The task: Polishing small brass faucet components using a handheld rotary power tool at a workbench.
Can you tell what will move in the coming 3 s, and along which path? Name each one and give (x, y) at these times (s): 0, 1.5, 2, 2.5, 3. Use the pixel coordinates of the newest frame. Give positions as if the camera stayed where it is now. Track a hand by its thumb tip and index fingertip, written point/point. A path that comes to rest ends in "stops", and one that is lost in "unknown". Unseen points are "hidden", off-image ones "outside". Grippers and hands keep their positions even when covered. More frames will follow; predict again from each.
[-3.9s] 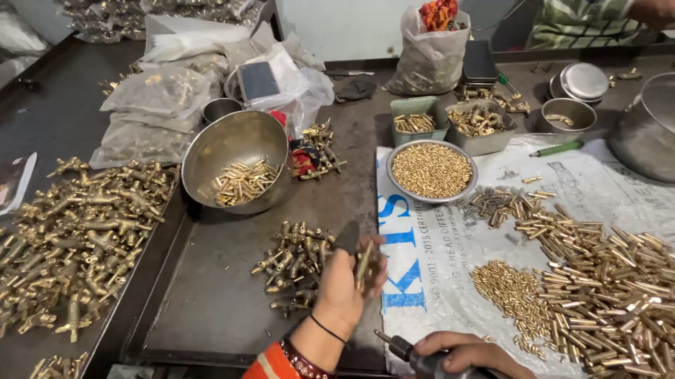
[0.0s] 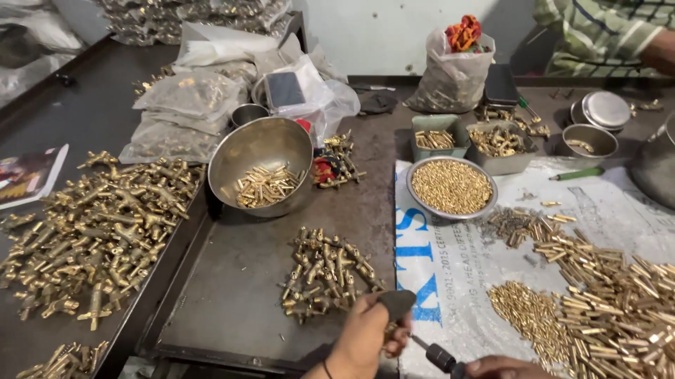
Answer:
handheld rotary power tool: (464, 372) (482, 374) (467, 370) (464, 370) (460, 370)
brass faucet valve body: (393, 328) (403, 336) (131, 127) hidden hidden
brass faucet valve body: hidden hidden hidden (289, 262) (281, 242)
left hand: (400, 298)/(406, 315) (411, 302)/(431, 322) (269, 222)/(282, 199) (274, 275)/(295, 248) (281, 266)/(289, 235)
right hand: (507, 367)/(482, 366) (528, 378)/(516, 369) (535, 362)/(518, 358) unknown

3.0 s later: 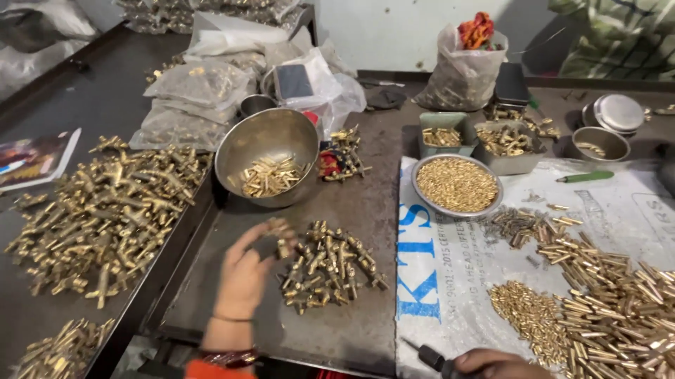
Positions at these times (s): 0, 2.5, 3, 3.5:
handheld rotary power tool: (457, 371) hidden (471, 376) (481, 377)
brass faucet valve body: hidden (282, 286) (289, 254) (394, 329)
left hand: (281, 260)/(289, 229) (267, 300)/(285, 267) (299, 268)/(300, 246) (400, 294)/(413, 328)

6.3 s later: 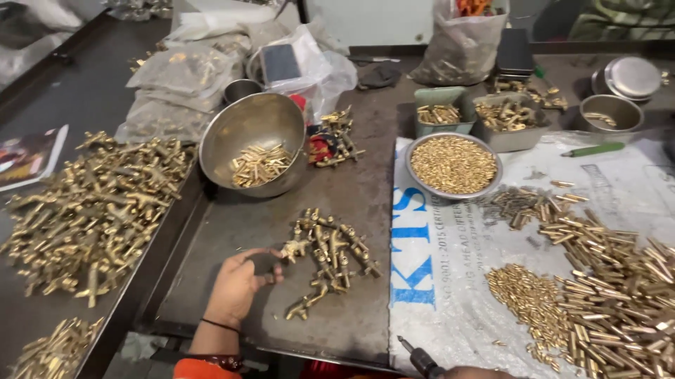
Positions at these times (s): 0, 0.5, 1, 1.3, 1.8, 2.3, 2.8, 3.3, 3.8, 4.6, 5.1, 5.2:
handheld rotary power tool: hidden hidden (459, 368) (506, 376) outside outside (513, 378) outside outside (526, 346) hidden hidden
brass faucet valve body: (292, 251) (298, 250) (346, 281) (419, 324) (412, 321) (412, 330) (290, 230) hidden hidden hidden hidden hidden
brass faucet valve body: (303, 305) (303, 305) (303, 305) (303, 305) (303, 305) (303, 305) (309, 301) (313, 298) (403, 328) (395, 314) (419, 312) hidden
left hand: (270, 272)/(287, 257) (293, 273)/(290, 237) (340, 274)/(353, 263) (425, 288)/(448, 322) (416, 277)/(448, 322) (418, 289)/(440, 312) (257, 233)/(295, 211) (329, 288)/(348, 276) (414, 292)/(430, 329) (400, 283)/(419, 299) (429, 289)/(443, 296) (453, 295)/(469, 296)

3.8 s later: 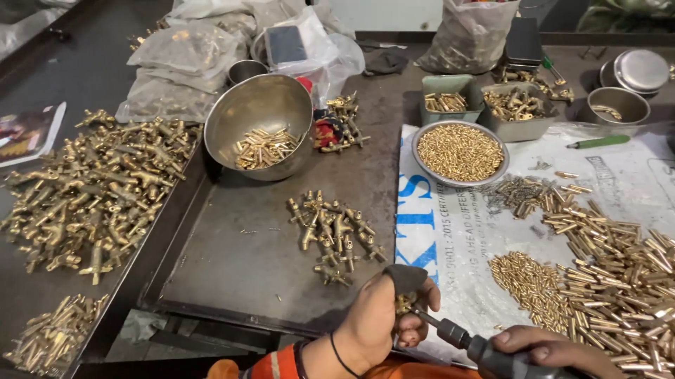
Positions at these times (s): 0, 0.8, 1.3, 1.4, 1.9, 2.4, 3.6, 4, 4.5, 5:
handheld rotary power tool: (500, 361) (524, 321) hidden hidden hidden (464, 271) (464, 271) (464, 271) (474, 307) (480, 312)
brass faucet valve body: (404, 305) (396, 293) (418, 290) hidden hidden hidden (420, 239) (422, 241) (428, 236) hidden
left hand: (415, 271)/(431, 306) (400, 263)/(419, 279) (428, 270)/(441, 277) (451, 275)/(467, 276) (455, 246)/(460, 244) (447, 235)/(458, 250) (424, 218)/(442, 221) (425, 219)/(446, 222) (438, 225)/(455, 250) (429, 305)/(430, 294)
right hand: (558, 370)/(536, 348) (528, 346)/(532, 310) unknown

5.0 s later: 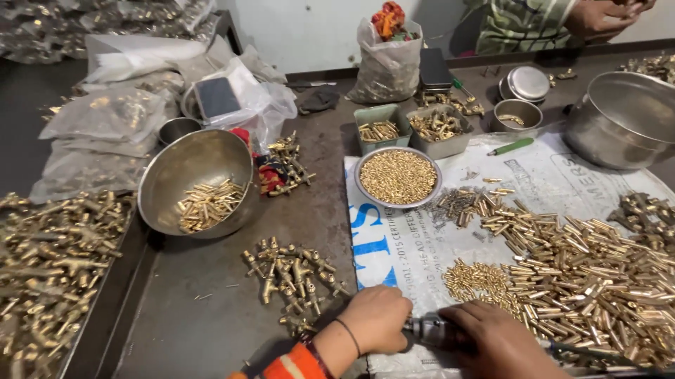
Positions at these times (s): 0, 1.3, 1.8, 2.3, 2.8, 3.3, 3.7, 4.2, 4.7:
handheld rotary power tool: (447, 334) (519, 369) (523, 346) (519, 347) (482, 353) (484, 360) (495, 363) (503, 355) (501, 346)
brass faucet valve body: hidden (398, 344) (410, 371) (412, 354) hidden hidden hidden hidden hidden
brass faucet valve body: hidden (255, 308) (255, 308) (255, 308) (277, 291) (290, 280) (386, 334) (383, 333) (396, 344)
left hand: (400, 337)/(399, 325) (403, 294)/(433, 338) (404, 329)/(441, 324) (405, 337)/(435, 321) (270, 270)/(262, 254) (282, 262)/(303, 262) (393, 289)/(409, 323) (374, 281)/(412, 314) (390, 319)/(415, 309)
right hand: (461, 357)/(442, 308) (556, 351)/(515, 353) (555, 347)/(525, 308) (541, 332)/(513, 324) (529, 339)/(505, 327) (526, 352)/(499, 333) (532, 361)/(508, 342) (528, 361)/(510, 335) (524, 361)/(503, 312)

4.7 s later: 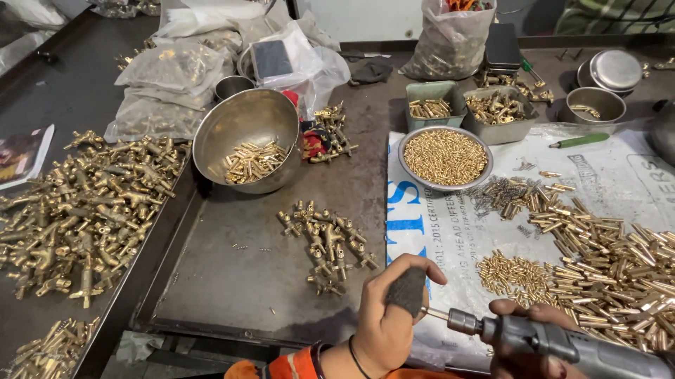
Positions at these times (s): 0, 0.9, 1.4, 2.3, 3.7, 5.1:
handheld rotary power tool: (527, 339) (509, 333) (509, 334) (500, 362) (493, 348) (504, 364)
brass faucet valve body: (287, 223) (291, 228) (293, 230) (407, 297) (120, 177) hidden
brass faucet valve body: hidden hidden hidden (287, 226) (287, 226) (397, 309)
left hand: (413, 286)/(440, 282) (290, 251)/(290, 215) (292, 240)/(310, 222) (408, 255)/(429, 298) (255, 210)/(265, 177) (392, 265)/(424, 302)
right hand: (551, 359)/(537, 307) (522, 312)/(492, 311) (523, 331)/(505, 318) (540, 367)/(522, 348) (528, 354)/(511, 335) (539, 374)/(517, 354)

